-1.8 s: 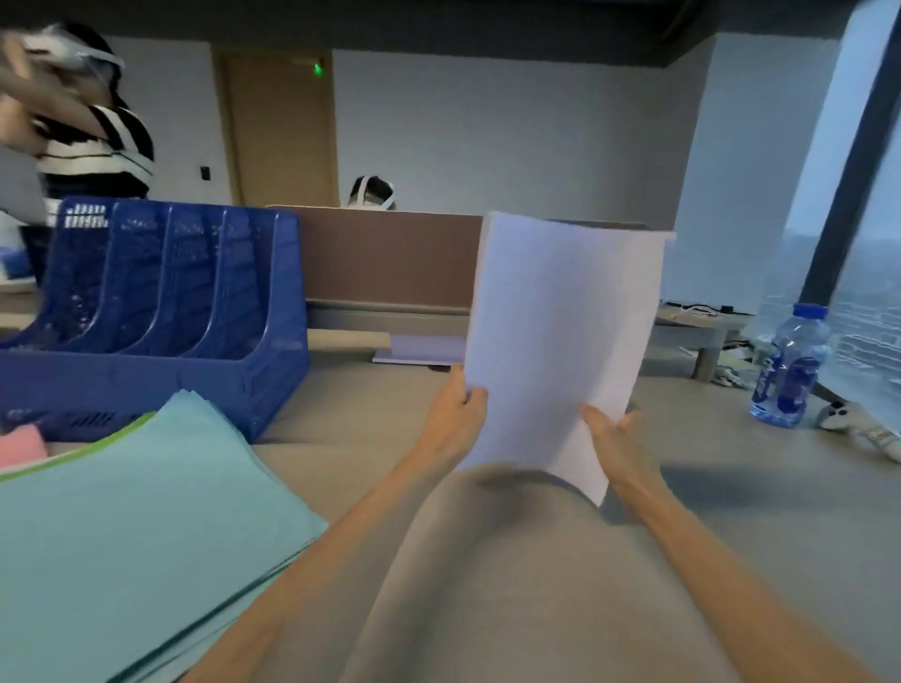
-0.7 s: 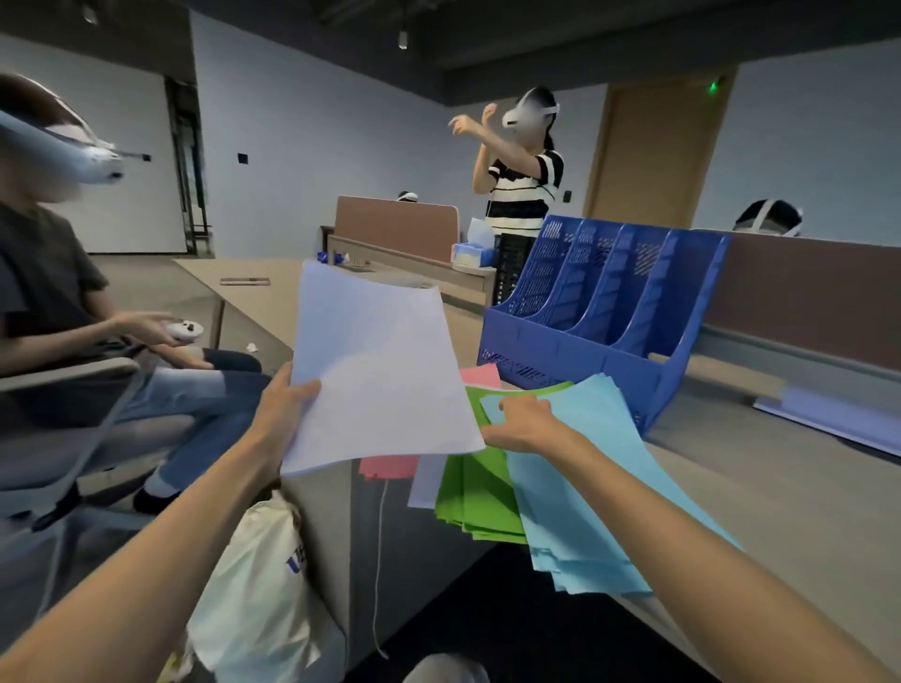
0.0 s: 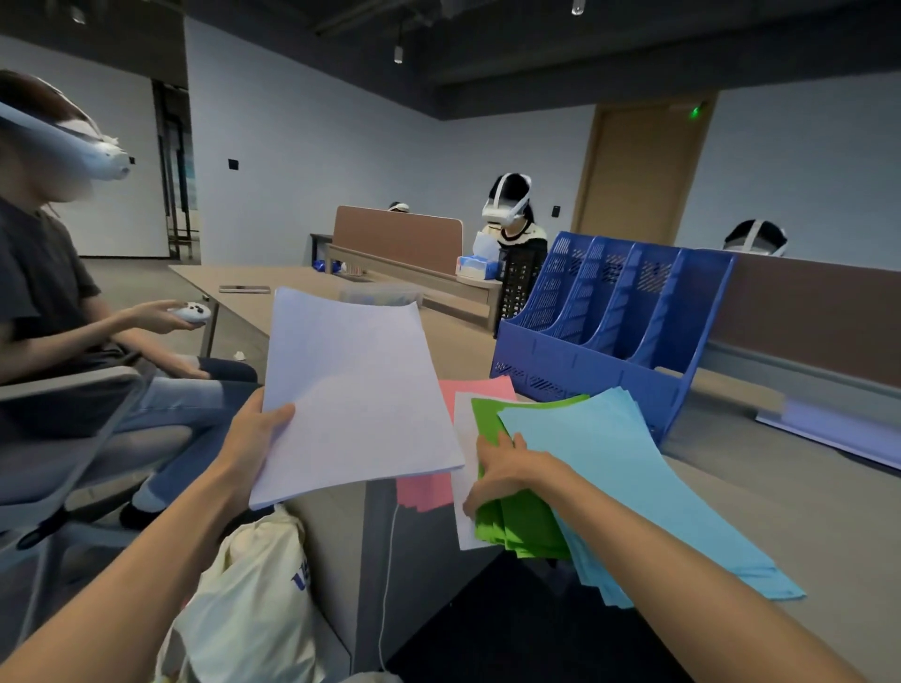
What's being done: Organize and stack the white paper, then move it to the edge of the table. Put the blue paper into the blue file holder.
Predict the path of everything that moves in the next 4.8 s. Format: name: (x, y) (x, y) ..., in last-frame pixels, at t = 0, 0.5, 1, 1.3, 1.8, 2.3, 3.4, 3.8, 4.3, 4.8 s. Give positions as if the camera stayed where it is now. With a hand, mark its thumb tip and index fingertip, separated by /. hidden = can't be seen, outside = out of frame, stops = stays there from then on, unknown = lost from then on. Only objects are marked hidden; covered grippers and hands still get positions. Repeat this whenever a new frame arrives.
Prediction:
white paper stack: (355, 394) (396, 416) (523, 462) (519, 464) (476, 463) (434, 433) stops
light blue paper stack: (633, 486) (627, 496) (714, 530) (711, 537) (627, 504) (631, 496) (730, 448) (821, 424) (892, 357) (843, 417)
green paper stack: (521, 507) (555, 468) (609, 439) (609, 435) (536, 470) (546, 468) stops
left hand: (297, 400)/(298, 387) (337, 412)/(337, 399) (452, 431)/(459, 425) (466, 436)/(468, 430) (442, 437)/(440, 427) (536, 441)/(526, 425) (662, 337)/(655, 332) (766, 353)/(756, 349) (821, 332)/(810, 330) (778, 380)/(757, 364)
right hand: (468, 513)/(483, 437) (519, 429)/(523, 413) (602, 392)/(598, 365) (604, 394)/(602, 370) (509, 419)/(535, 418) (637, 447)/(667, 456) (797, 362)/(790, 352) outside outside outside

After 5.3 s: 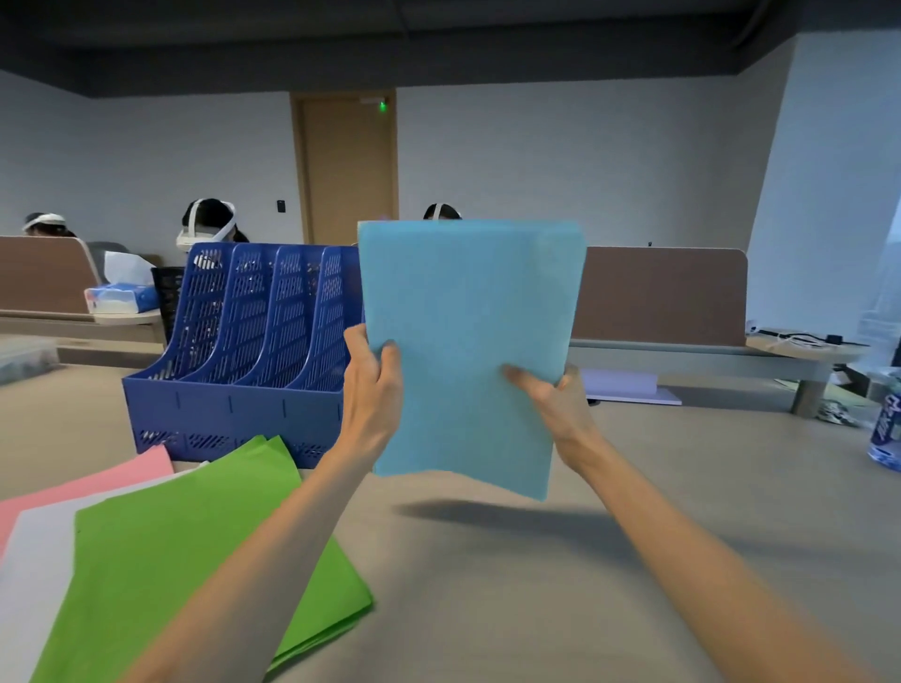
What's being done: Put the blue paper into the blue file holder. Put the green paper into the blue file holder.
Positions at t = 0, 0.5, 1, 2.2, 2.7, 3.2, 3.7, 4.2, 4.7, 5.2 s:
light blue paper stack: (467, 352) (469, 382) (431, 372) (103, 252) (138, 258) (193, 279) (187, 298) (184, 291) (180, 321) (176, 320)
left hand: (391, 346)/(387, 346) (405, 324)/(399, 329) (369, 372)/(361, 389) (63, 269)/(84, 292) (118, 270)/(130, 288) (182, 304)/(187, 301) (206, 332)/(199, 333) (174, 319)/(179, 322) (170, 308)/(160, 310) (173, 347)/(149, 326)
right hand: (505, 373)/(503, 364) (506, 350)/(504, 347) (471, 391)/(466, 384) (161, 273)/(159, 264) (176, 287)/(188, 281) (286, 296)/(281, 286) (287, 309)/(282, 299) (282, 312)/(265, 309) (280, 319)/(263, 317) (269, 327)/(249, 325)

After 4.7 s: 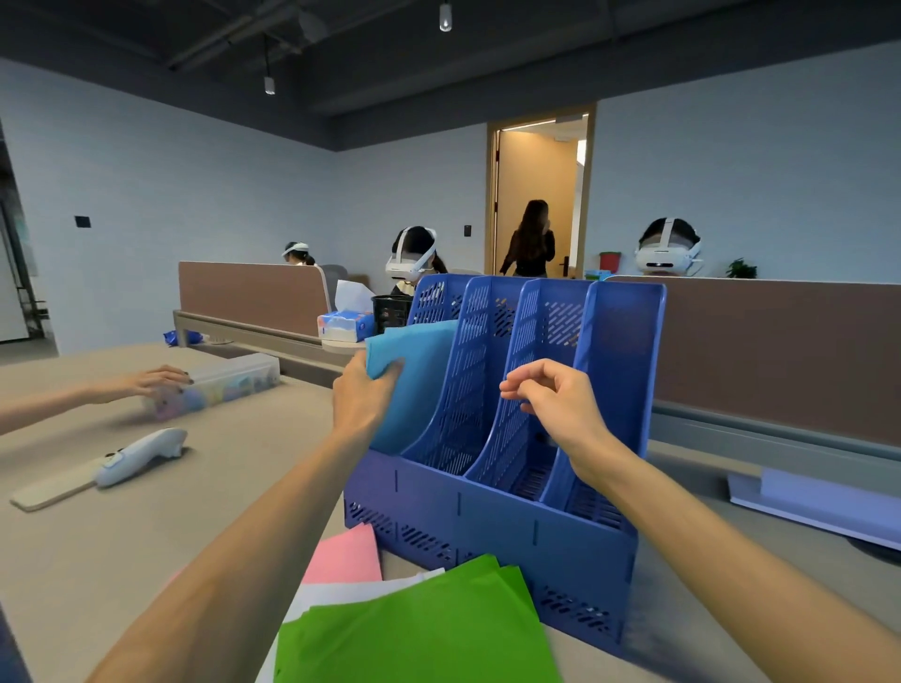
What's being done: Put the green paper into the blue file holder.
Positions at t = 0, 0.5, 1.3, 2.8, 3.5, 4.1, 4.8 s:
light blue paper stack: (411, 380) (407, 379) (409, 401) stops
green paper stack: (420, 631) (420, 631) outside (388, 607) (441, 357) (416, 276) (487, 329)
left hand: (396, 356)/(385, 355) (394, 404)/(372, 374) outside (242, 607)/(241, 619) (384, 341)/(338, 334) (368, 288)/(369, 311) (453, 337)/(448, 338)
right hand: (527, 388)/(508, 383) (514, 398)/(490, 394) outside (510, 565)/(499, 519) (539, 356)/(543, 370) (466, 332)/(477, 315) (537, 356)/(523, 346)

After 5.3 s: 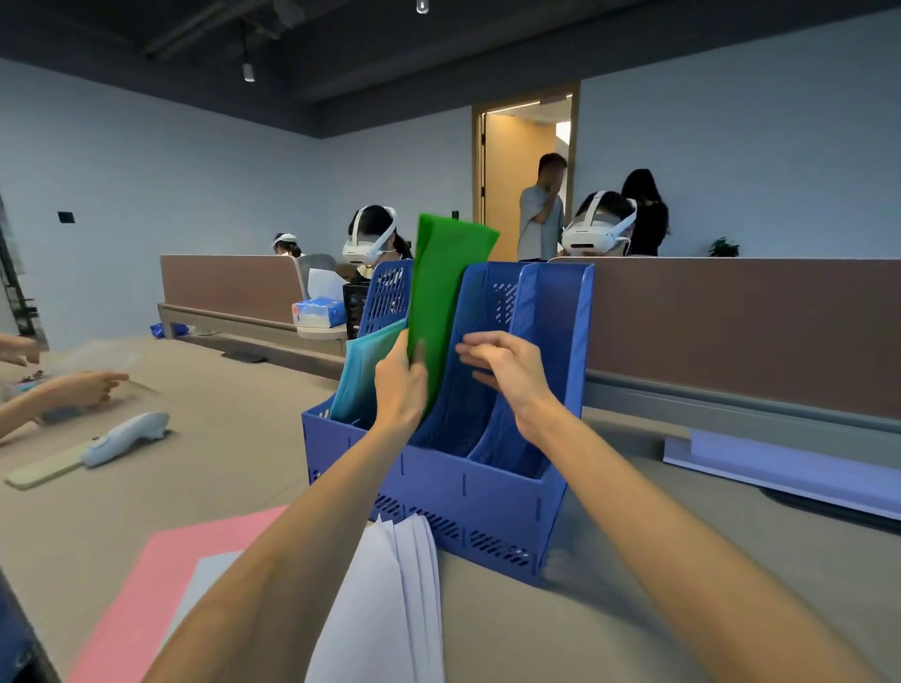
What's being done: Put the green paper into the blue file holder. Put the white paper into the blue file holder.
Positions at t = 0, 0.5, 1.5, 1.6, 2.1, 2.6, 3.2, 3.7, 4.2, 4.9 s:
white paper stack: (380, 613) (380, 613) (363, 663) (364, 664) (356, 658) (350, 539) (379, 495) (380, 514) (392, 429) (432, 274)
green paper stack: (443, 303) (413, 344) (412, 381) stops
left hand: (419, 340)/(428, 340) (419, 366)/(398, 349) (209, 653)/(213, 604) (207, 655)/(221, 609) (215, 668)/(173, 608) (165, 563)/(139, 541) (218, 511)/(200, 492) (232, 492)/(225, 479) (275, 419)/(295, 396) (396, 254)/(392, 304)
right hand: (475, 352)/(462, 342) (473, 365)/(458, 359) (369, 606)/(416, 527) (380, 598)/(436, 542) (387, 608)/(394, 561) (369, 487)/(396, 428) (457, 498)/(457, 480) (470, 502)/(477, 491) (485, 447)/(483, 434) (460, 306)/(467, 292)

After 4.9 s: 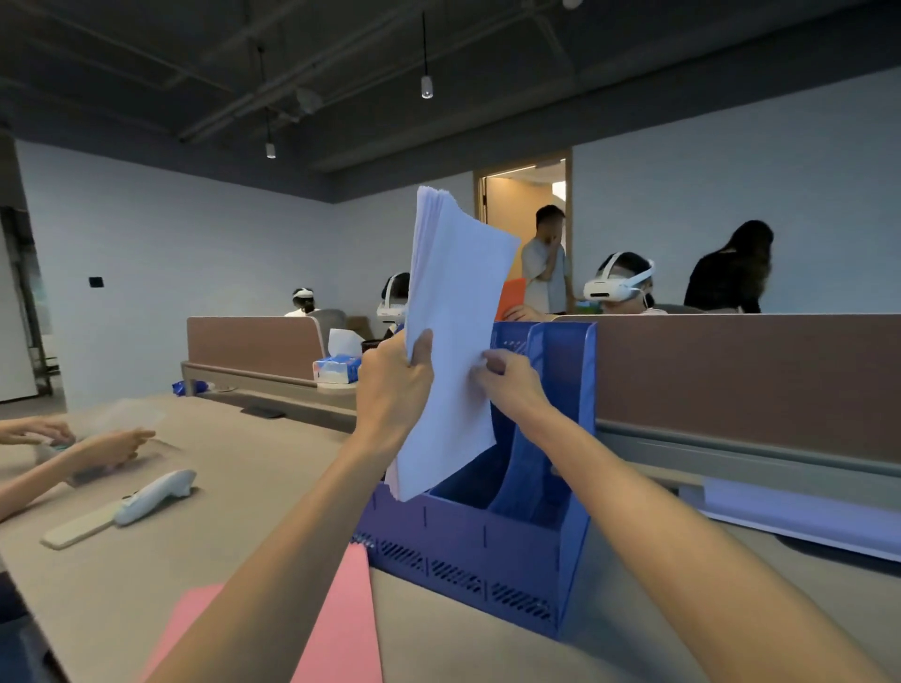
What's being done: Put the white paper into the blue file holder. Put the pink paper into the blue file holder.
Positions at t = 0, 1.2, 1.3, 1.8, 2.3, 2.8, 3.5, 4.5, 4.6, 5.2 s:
white paper stack: (450, 338) (498, 400) (495, 402) (484, 425) stops
pink paper stack: (331, 627) (331, 627) (331, 627) (331, 627) outside outside outside (362, 681) (387, 592) (534, 355)
left hand: (422, 326)/(419, 369) (498, 431)/(496, 420) (497, 431)/(486, 413) (420, 510)/(420, 474) outside outside (158, 564)/(169, 546) (355, 538)/(362, 532) (364, 484)/(370, 460) (479, 356)/(492, 356)
right hand: (477, 366)/(481, 352) (559, 454)/(546, 441) (560, 456)/(547, 443) (476, 505)/(461, 494) (332, 679)/(349, 630) outside/(309, 649) (350, 541)/(359, 516) (514, 528)/(496, 532) (526, 470)/(515, 485) (528, 369)/(561, 338)

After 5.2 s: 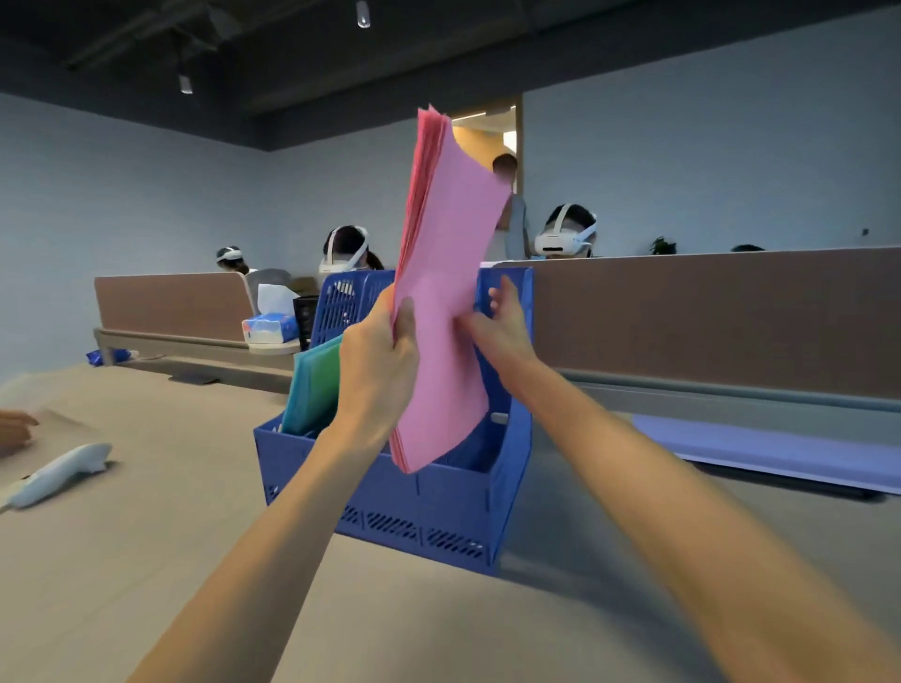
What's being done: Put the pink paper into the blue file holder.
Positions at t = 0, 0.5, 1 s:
pink paper stack: (443, 289) (497, 351) (492, 352)
left hand: (400, 300)/(416, 300) (477, 321)/(480, 301) (477, 373)/(475, 353)
right hand: (460, 315)/(495, 283) (508, 313)/(495, 305) (515, 312)/(510, 269)

